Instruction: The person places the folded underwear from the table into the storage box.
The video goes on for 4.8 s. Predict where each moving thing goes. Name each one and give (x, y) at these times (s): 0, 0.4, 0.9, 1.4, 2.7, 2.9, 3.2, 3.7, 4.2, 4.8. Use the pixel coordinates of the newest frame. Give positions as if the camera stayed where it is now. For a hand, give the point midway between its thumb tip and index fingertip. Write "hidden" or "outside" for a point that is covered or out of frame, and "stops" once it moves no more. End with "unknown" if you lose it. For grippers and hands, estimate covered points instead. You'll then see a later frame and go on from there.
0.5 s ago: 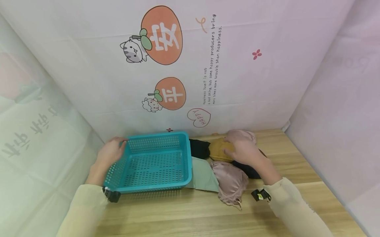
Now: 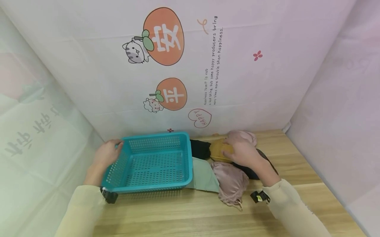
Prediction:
left hand: (126, 143) (124, 145) (120, 147) (118, 148) (113, 149) stops
right hand: (226, 147) (225, 148) (223, 152) (223, 156) (218, 159) (218, 160) (217, 161) (217, 162) (217, 165) (215, 168)

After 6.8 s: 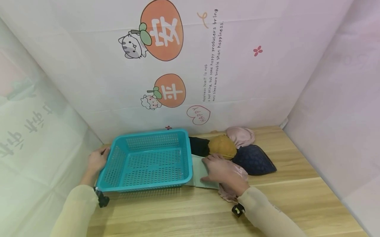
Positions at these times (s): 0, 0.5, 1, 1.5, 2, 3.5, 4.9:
mint green folded bra: (200, 172) (200, 172) (200, 171) (199, 170) (201, 166) (209, 154) (200, 149)
right hand: (205, 170) (204, 170) (204, 171) (205, 173) (209, 170) (222, 160) (212, 155)

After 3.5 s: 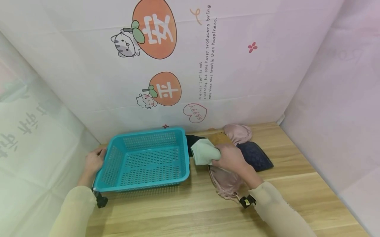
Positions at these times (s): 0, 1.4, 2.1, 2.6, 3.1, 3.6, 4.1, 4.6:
mint green folded bra: (205, 152) (195, 148) (185, 148) (180, 151) (174, 152) (168, 153) (162, 155) (156, 157)
right hand: (219, 158) (208, 153) (199, 152) (193, 154) (187, 155) (181, 157) (175, 158) (170, 159)

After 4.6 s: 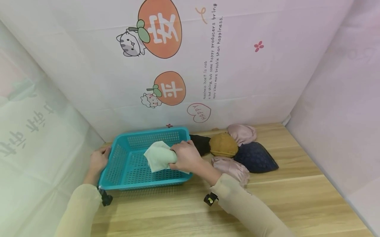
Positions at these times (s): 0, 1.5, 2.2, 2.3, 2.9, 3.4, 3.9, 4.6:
mint green folded bra: (160, 157) (163, 168) (165, 169) stops
right hand: (173, 159) (171, 168) (173, 164) (173, 164) (175, 161) (177, 160) (180, 161) (183, 161)

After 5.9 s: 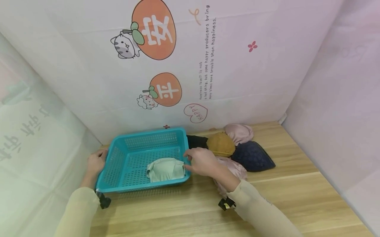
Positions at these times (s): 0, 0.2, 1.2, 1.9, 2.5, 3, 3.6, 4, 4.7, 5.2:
right hand: (187, 162) (189, 163) (196, 162) (201, 163) (206, 163) (210, 162) (216, 163) (220, 163) (227, 165) (231, 167)

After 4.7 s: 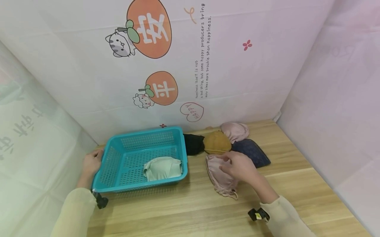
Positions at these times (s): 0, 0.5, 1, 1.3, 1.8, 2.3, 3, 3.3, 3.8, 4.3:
pink satin folded bra: (223, 174) (223, 174) (223, 174) (223, 174) (219, 173) (218, 172) (218, 168) (218, 164) (212, 158) (203, 152)
right hand: (224, 162) (228, 165) (230, 166) (228, 169) (226, 173) (226, 172) (227, 171) (228, 169) (223, 162) (217, 157)

